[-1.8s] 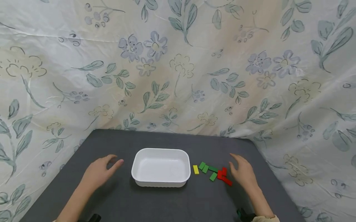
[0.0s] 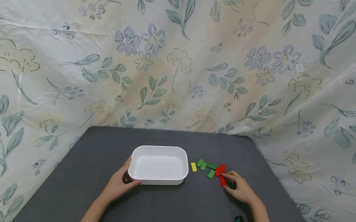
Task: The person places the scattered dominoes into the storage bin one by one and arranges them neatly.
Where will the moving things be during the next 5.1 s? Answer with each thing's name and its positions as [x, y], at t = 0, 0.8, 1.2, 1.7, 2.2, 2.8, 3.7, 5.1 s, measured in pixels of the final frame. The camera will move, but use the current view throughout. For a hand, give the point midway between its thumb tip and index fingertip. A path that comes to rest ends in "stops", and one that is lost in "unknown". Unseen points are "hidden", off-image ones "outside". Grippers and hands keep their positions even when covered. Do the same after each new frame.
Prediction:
red domino: [223, 181] [223, 180] [223, 180] [226, 170] [222, 167] [200, 159] [171, 157] [144, 161]
right hand: [223, 181] [224, 182] [225, 182] [228, 173] [222, 170] [203, 162] [173, 159] [145, 162]

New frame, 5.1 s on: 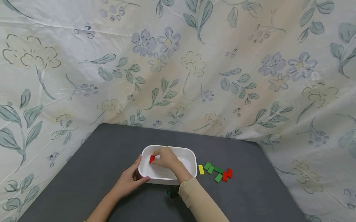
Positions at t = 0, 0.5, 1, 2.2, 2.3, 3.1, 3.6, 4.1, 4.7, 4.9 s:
right hand: [153, 160] [152, 162] [151, 160] [182, 164] [185, 165] [215, 166] [228, 169] [233, 173] stops

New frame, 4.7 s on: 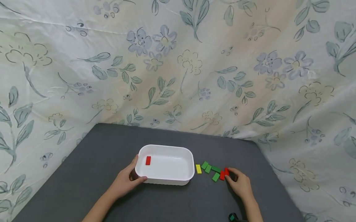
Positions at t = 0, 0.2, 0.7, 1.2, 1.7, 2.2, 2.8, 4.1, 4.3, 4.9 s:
red domino: [226, 172] [227, 172] [227, 171] [227, 165] [214, 164] [202, 154] [185, 151] [155, 157] [154, 159] [152, 159]
right hand: [228, 173] [228, 173] [228, 172] [228, 168] [215, 165] [203, 156] [186, 153] [155, 158] [155, 161] [153, 161]

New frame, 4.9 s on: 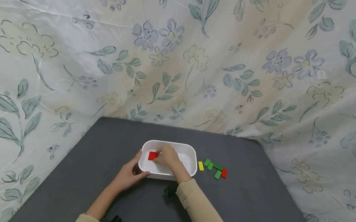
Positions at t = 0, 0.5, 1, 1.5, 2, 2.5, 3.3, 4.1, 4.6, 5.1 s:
right hand: [155, 158] [155, 158] [156, 157] [156, 157] [157, 155] [180, 161] [219, 163] [229, 170] [227, 173] [227, 174]

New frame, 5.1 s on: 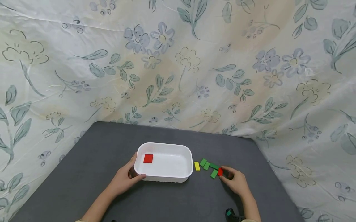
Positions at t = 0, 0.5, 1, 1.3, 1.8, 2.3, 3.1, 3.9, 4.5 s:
red domino: [220, 172] [221, 172] [223, 167] [223, 164] [216, 160] [199, 155] [170, 153] [162, 152] [156, 155]
right hand: [222, 173] [223, 173] [226, 168] [226, 166] [218, 163] [201, 157] [171, 154] [163, 153] [158, 156]

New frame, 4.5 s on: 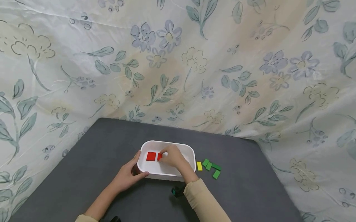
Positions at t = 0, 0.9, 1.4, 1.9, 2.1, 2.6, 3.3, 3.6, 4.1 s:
right hand: [161, 157] [159, 161] [159, 161] [163, 158] [167, 162] [183, 170] [210, 167] [217, 169] [227, 170]

